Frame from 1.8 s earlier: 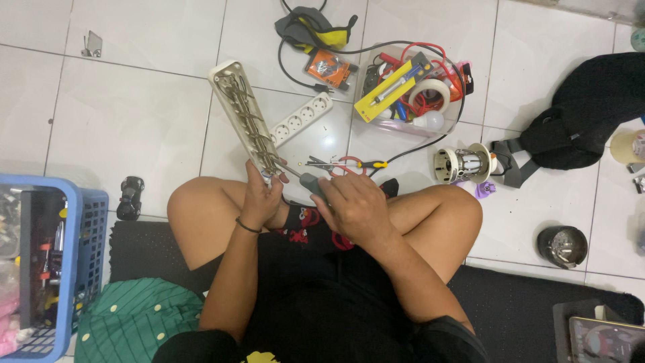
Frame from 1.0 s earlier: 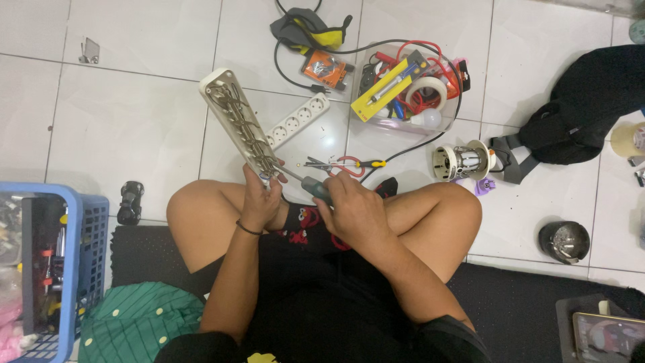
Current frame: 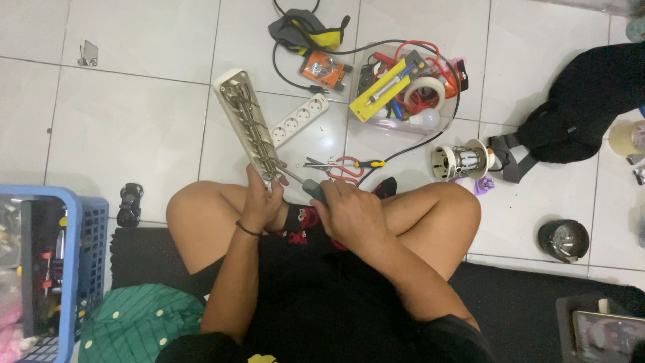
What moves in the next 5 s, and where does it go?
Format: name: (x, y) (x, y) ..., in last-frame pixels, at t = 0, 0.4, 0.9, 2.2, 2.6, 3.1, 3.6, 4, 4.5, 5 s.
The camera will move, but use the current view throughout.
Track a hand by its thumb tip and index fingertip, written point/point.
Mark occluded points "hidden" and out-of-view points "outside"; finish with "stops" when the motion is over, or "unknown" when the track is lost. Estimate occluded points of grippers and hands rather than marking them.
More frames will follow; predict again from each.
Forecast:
open white power strip base with black cord: (249, 126) (249, 126) (246, 120) (253, 122) (250, 123) (250, 123) (246, 124) (268, 126) (235, 126) (233, 130)
green-handled screwdriver: (306, 185) (307, 182) (304, 177) (306, 175) (302, 175) (303, 176) (300, 174) (302, 176) (352, 142) (338, 154)
right hand: (315, 204)/(326, 190) (322, 198)/(322, 182) (322, 198)/(312, 180) (316, 187)/(305, 176) (313, 197)/(311, 186) (316, 190)/(303, 181) (308, 197)/(310, 189) (315, 196)/(311, 187) (350, 154)/(357, 133) (330, 161)/(337, 145)

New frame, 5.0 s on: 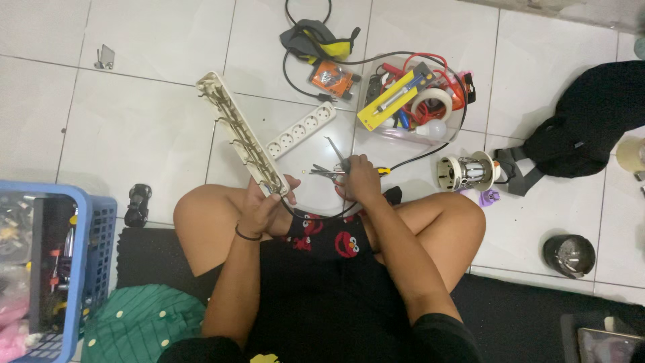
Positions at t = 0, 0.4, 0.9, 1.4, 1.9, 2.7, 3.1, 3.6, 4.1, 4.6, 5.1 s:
open white power strip base with black cord: (242, 135) (221, 145) (219, 144) (233, 136) (243, 135) (242, 133) (240, 132) (203, 127) (242, 111) (252, 113) (257, 112)
left hand: (281, 192)/(279, 166) (287, 183)/(274, 163) (283, 176)/(262, 153) (286, 178)/(266, 151) (280, 190)/(276, 155) (288, 188)/(277, 158) (283, 181)/(272, 159) (260, 172)/(246, 153) (268, 169)/(269, 153) (273, 163)/(277, 149) (280, 170)/(282, 156)
right hand: (335, 168)/(343, 153) (291, 197)/(291, 183) (279, 192)/(283, 169) (294, 178)/(297, 167) (290, 194)/(293, 191) (292, 192)/(294, 188) (292, 184)/(291, 182) (364, 141)/(364, 136) (338, 164)/(339, 161) (334, 156)/(336, 161) (329, 158)/(331, 161)

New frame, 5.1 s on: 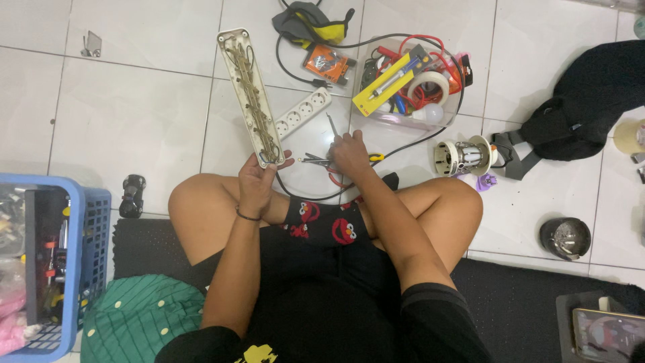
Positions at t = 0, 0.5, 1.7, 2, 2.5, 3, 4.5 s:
open white power strip base with black cord: (251, 99) (267, 101) (281, 110) (303, 115) (309, 103) (333, 113) (324, 114)
small white plastic cord clamp: hidden (307, 166) (311, 162) (334, 148) hidden hidden hidden
left hand: (276, 158)/(278, 143) (288, 161)/(289, 144) (291, 164)/(295, 148) (294, 169)/(304, 156) (305, 163)/(307, 146) (313, 173)/(312, 150) (308, 172)/(305, 149)
right hand: (325, 145)/(327, 149) (307, 169)/(309, 165) (310, 158)/(314, 137) (331, 143)/(324, 131) (318, 153)/(310, 152) (320, 157)/(320, 162) (309, 157)/(304, 160)

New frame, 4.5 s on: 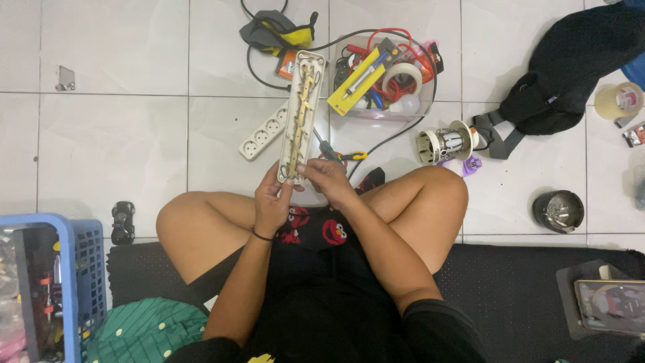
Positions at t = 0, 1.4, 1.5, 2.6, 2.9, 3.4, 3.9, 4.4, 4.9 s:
open white power strip base with black cord: (301, 118) (322, 121) (322, 121) (318, 125) (293, 117) (300, 119) (288, 120) (235, 123) (243, 129)
left hand: (292, 178)/(287, 155) (298, 182)/(295, 186) (298, 181)/(294, 186) (287, 182)/(288, 173) (273, 173)/(277, 171) (289, 171)/(291, 163) (287, 169)/(297, 158) (264, 163)/(273, 154) (278, 168)/(282, 160)
right hand: (291, 162)/(288, 166) (294, 165)/(291, 163) (293, 165)/(290, 163) (291, 163)/(286, 166) (307, 164)/(304, 152) (302, 152)/(288, 148) (288, 166)/(284, 166) (278, 180)/(279, 178) (281, 171)/(290, 185)

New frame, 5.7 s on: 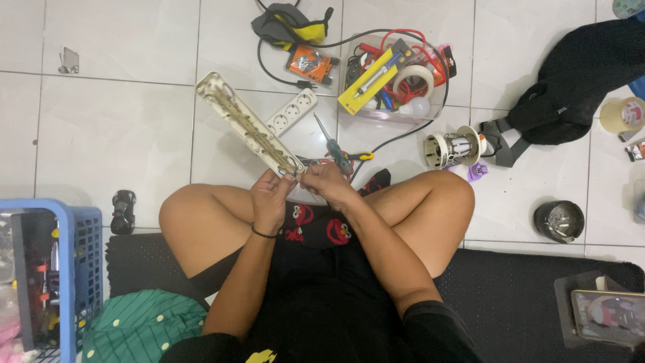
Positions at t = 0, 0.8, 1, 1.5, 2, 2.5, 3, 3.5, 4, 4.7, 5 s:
open white power strip base with black cord: (250, 126) (242, 133) (227, 135) (233, 133) (236, 130) (233, 133) (230, 120) (249, 120) stops
left hand: (291, 170)/(292, 163) (283, 166)/(284, 159) (278, 166)/(279, 160) (287, 171)/(289, 162) (287, 171)/(286, 161) (288, 171)/(285, 159) (274, 166)/(270, 152) (284, 172)/(281, 154) stops
right hand: (287, 170)/(298, 181) (288, 166)/(295, 172) (290, 175)/(294, 178) (288, 164)/(298, 180) (288, 170)/(298, 184) (295, 162)/(289, 176) (310, 167)/(303, 153) (306, 166)/(307, 153) (303, 169)/(308, 149) (308, 165)/(312, 145) (304, 164)/(305, 153)

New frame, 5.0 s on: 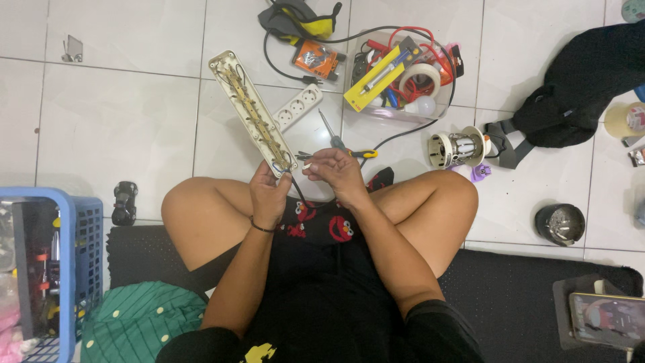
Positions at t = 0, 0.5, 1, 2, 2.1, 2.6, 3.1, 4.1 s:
open white power strip base with black cord: (253, 114) (248, 115) (242, 116) (227, 124) (229, 124) (232, 123) (233, 125) (244, 122)
right hand: (308, 160)/(309, 149) (301, 165)/(303, 156) (299, 171)/(302, 163) (294, 163)/(292, 157) (294, 163)/(294, 155) (289, 167)/(296, 161) (289, 167)/(289, 155) (294, 163)/(296, 156)

